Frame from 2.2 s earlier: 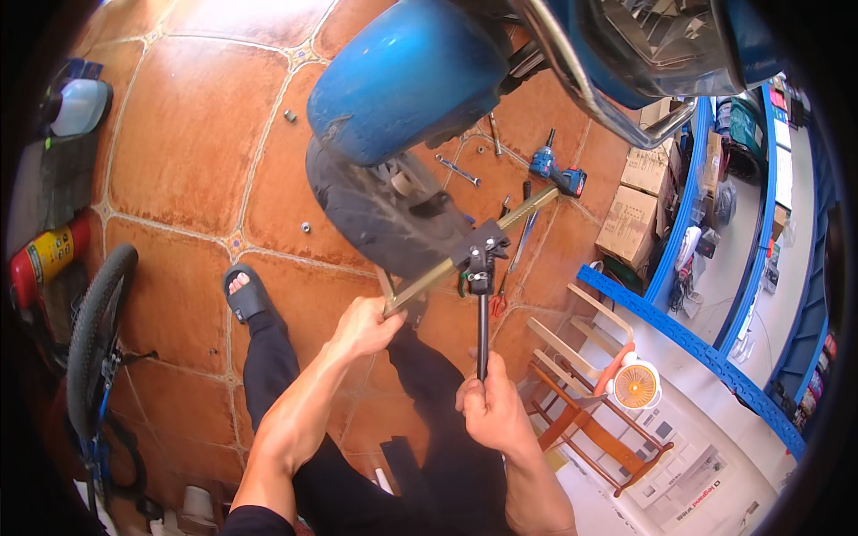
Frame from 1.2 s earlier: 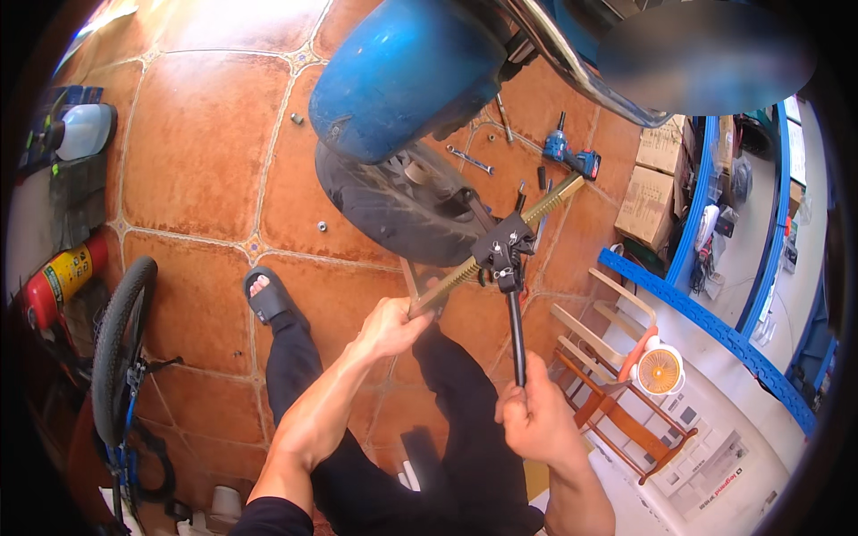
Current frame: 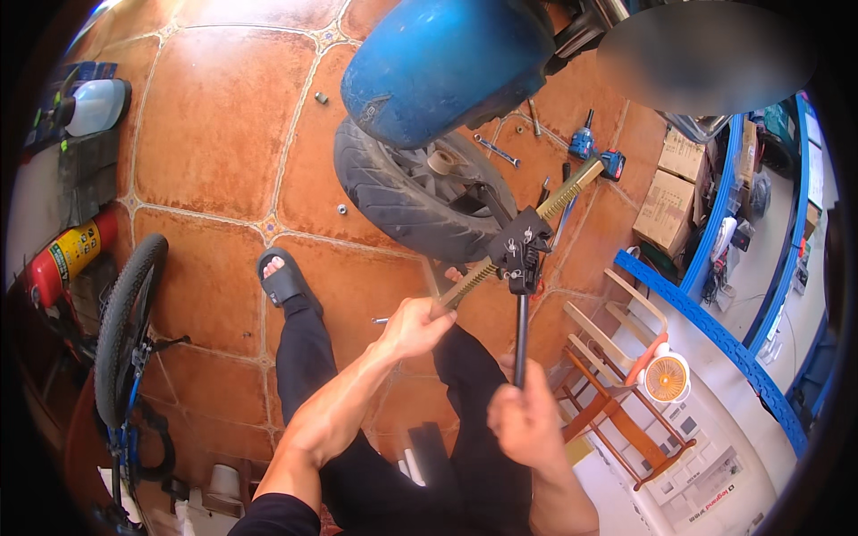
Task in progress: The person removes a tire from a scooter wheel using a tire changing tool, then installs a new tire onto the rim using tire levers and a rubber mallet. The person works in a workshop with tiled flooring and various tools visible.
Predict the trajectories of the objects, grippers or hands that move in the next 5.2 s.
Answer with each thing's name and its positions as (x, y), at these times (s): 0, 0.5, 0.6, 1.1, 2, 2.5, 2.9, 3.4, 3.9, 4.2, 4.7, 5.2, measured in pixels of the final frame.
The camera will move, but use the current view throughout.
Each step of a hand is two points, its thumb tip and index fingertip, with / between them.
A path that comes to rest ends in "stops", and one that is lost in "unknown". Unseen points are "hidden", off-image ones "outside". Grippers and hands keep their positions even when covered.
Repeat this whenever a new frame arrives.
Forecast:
ratchet tire bead breaker with red knob: (520, 245) (531, 254) (530, 257) (518, 257) (510, 267) (502, 266) (500, 263) (492, 267) (503, 251) (490, 279) (403, 300) (327, 337)
scooter wheel with black tire: (425, 188) (425, 188) (425, 188) (425, 188) (425, 188) (425, 188) (425, 188) (425, 188) (425, 188) (425, 188) (393, 199) (362, 205)
left hand: (454, 311)/(434, 326) (463, 313)/(450, 321) (461, 311)/(453, 317) (454, 295)/(443, 315) (455, 288)/(441, 314) (453, 283)/(442, 309) (455, 286)/(446, 310) (450, 289)/(439, 311) (466, 299)/(447, 303) (446, 304)/(430, 321) (387, 297)/(388, 297) (328, 311)/(332, 309)
right hand: (496, 385)/(499, 358) (465, 370)/(479, 342) (455, 361)/(470, 336) (471, 379)/(480, 354) (468, 383)/(478, 356) (449, 365)/(457, 349) (463, 378)/(470, 359) (450, 375)/(458, 354) (490, 399)/(486, 381) (497, 420)/(490, 400) (475, 243)/(455, 253) (458, 209)/(434, 220)

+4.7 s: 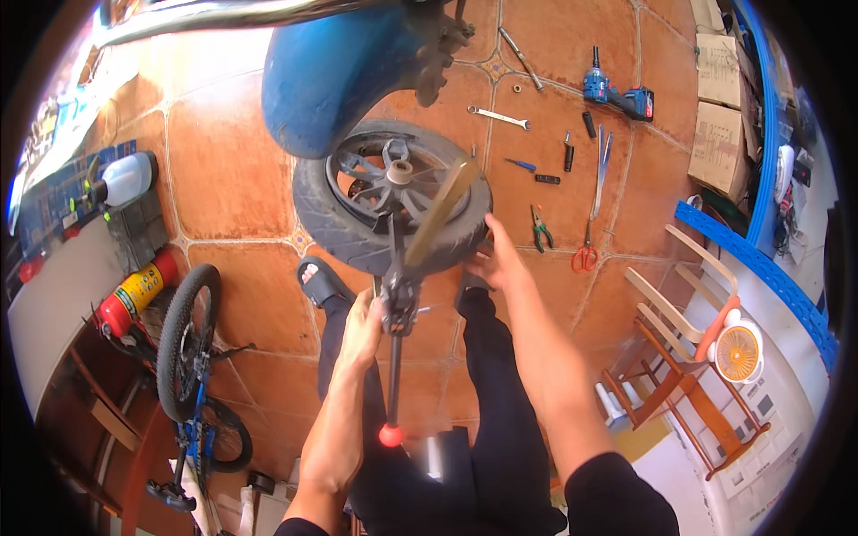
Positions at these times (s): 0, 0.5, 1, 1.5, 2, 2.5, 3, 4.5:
ratchet tire bead breaker with red knob: (399, 292) (343, 333) (313, 345) (313, 339) (321, 340) (314, 340) (335, 279) (478, 254)
scooter wheel with black tire: (393, 194) (371, 207) (350, 208) (349, 208) (357, 210) (350, 208) (378, 193) (413, 181)
left hand: (376, 292)/(390, 290) (340, 310)/(350, 307) (324, 320)/(317, 303) (308, 330)/(307, 294) (325, 331)/(316, 294) (330, 318)/(312, 288) (324, 276)/(331, 274) (387, 247)/(370, 237)
right hand: (485, 221)/(474, 234) (467, 189)/(454, 204) (438, 180)/(437, 175) (362, 121)/(347, 112) (366, 130)/(348, 115) (403, 143)/(400, 124) (501, 204)/(473, 170) (669, 343)/(643, 329)

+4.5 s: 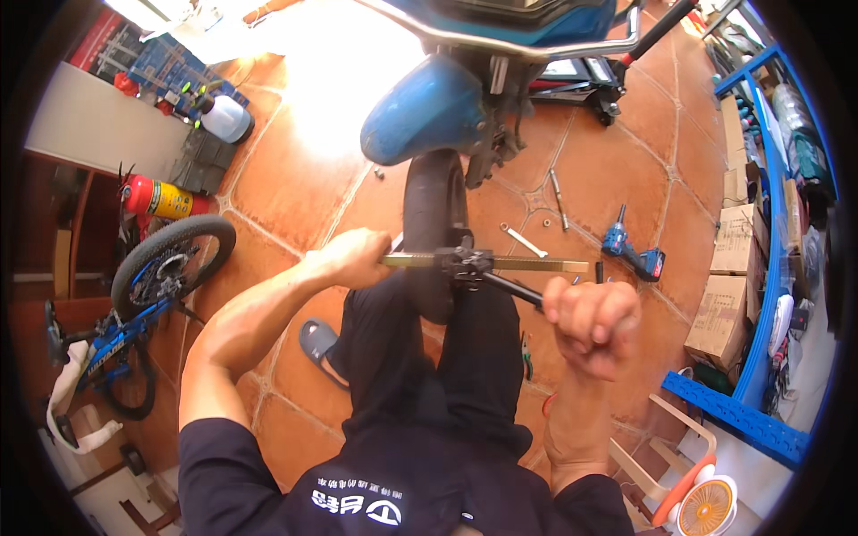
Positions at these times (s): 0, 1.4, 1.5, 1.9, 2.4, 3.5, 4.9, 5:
ratchet tire bead breaker with red knob: (463, 264) (329, 244) (321, 245) (311, 242) (340, 229) (383, 287) (532, 360) (545, 364)
scooter wheel with black tire: (434, 228) (441, 225) (432, 228) (452, 227) (446, 274) (454, 281) (445, 282) (445, 282)
left hand: (389, 268)/(380, 257) (270, 364)/(267, 354) (275, 366)/(269, 358) (254, 357)/(251, 351) (239, 343)/(234, 338) (235, 351)/(230, 341) (334, 327)/(349, 320) (343, 331)/(358, 324)
right hand: (629, 328)/(603, 339) (429, 252)/(480, 206) (422, 250)/(469, 199) (489, 253)/(506, 194) (499, 278)/(447, 269) (438, 339)/(416, 328) (625, 471)/(577, 466) (645, 457)/(597, 457)

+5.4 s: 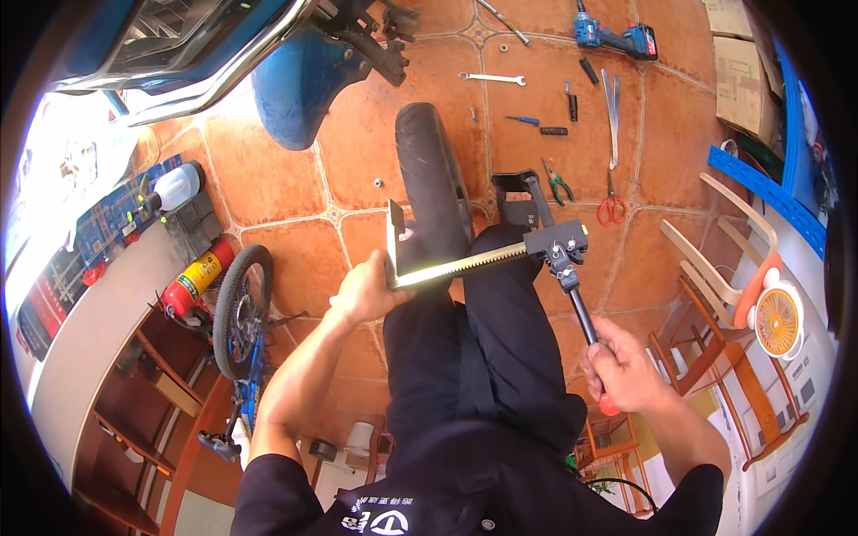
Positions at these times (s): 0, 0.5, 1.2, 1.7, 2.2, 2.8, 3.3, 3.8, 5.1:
ratchet tire bead breaker with red knob: (543, 247) (540, 231) (529, 227) (531, 235) (519, 217) (509, 236) (492, 242) (507, 234) (480, 246)
left hand: (408, 285)/(388, 259) (415, 286)/(401, 269) (416, 292)/(397, 273) (421, 286)/(403, 266) (413, 283)/(398, 266) (402, 280)/(381, 277) (389, 281)/(371, 281) (403, 274)/(382, 272) (398, 275)/(378, 275)
right hand: (593, 350)/(575, 324) (523, 328)/(527, 298) (521, 330)/(515, 317) (509, 378)/(508, 366) (460, 355)/(479, 352) (401, 365)/(447, 352) (420, 383)/(454, 361) (434, 357)/(479, 333) (360, 357)/(393, 347)

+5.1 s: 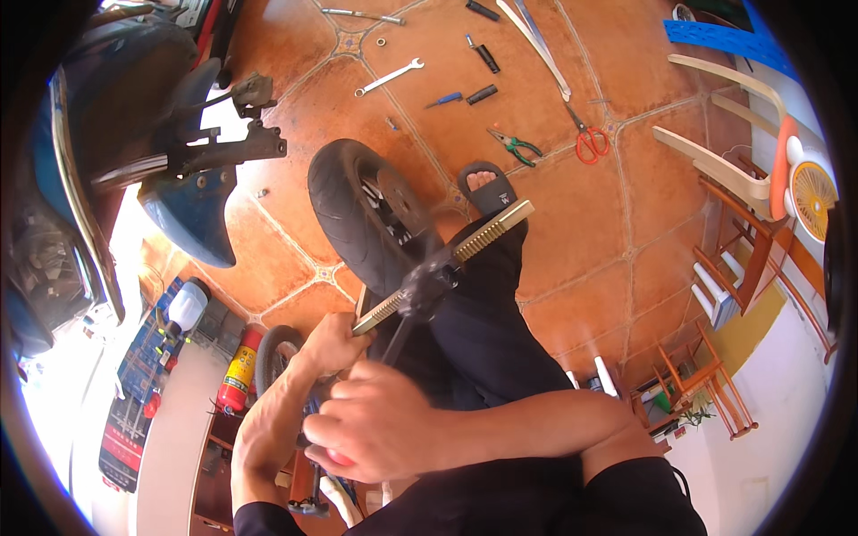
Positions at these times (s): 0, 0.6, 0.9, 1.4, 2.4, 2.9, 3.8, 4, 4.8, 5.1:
ratchet tire bead breaker with red knob: (429, 281) (433, 293) (424, 288) (417, 292) (418, 293) (420, 283) (407, 274) (408, 280) (411, 270) (445, 245)
left hand: (373, 333)/(357, 338) (372, 338)/(358, 341) (372, 339)/(358, 345) (375, 341)/(359, 344) (388, 333)/(374, 339) (393, 327)/(378, 334) (388, 321)/(373, 329) (389, 323)/(375, 330) (392, 323)/(386, 328) (396, 332)/(385, 337)
right hand: (317, 451)/(339, 438) (329, 433)/(342, 429) (393, 490)/(406, 466) (373, 477)/(385, 466) (332, 430)/(343, 427) (335, 432)/(353, 432) (545, 180)/(533, 223) (548, 247)/(529, 271) (552, 138)/(535, 130) (620, 119)/(613, 102)

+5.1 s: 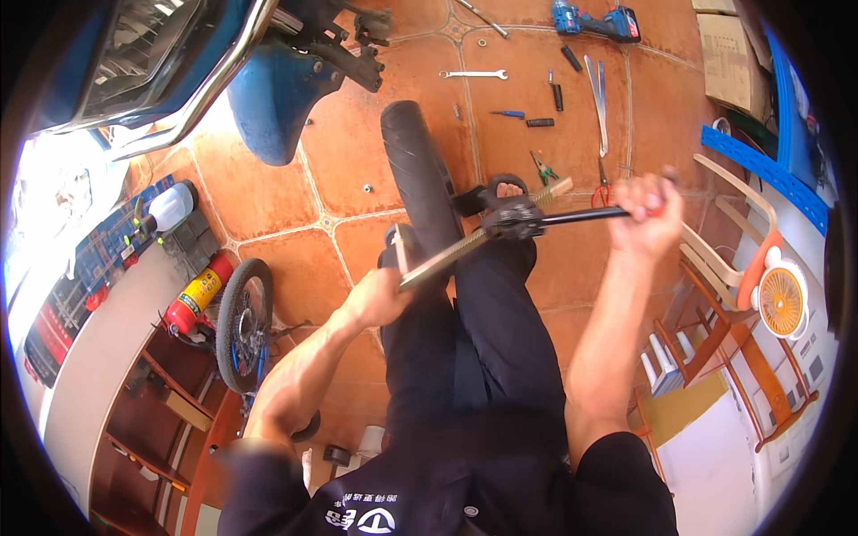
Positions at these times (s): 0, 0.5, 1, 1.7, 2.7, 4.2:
ratchet tire bead breaker with red knob: (507, 220) (568, 181) (634, 178) (661, 181) (667, 125) (667, 125)
scooter wheel with black tire: (421, 176) (421, 176) (421, 176) (437, 174) (385, 195) (383, 202)
left hand: (413, 288)/(397, 292) (405, 290)/(390, 278) (559, 226)/(543, 216) (435, 180)/(420, 162) (367, 230)/(328, 199) (379, 225)/(350, 190)
right hand: (666, 180)/(668, 167) (681, 280)/(670, 252) (586, 203)/(591, 186) (644, 183)/(646, 175) (620, 93)/(619, 79) (410, 184)/(364, 171)

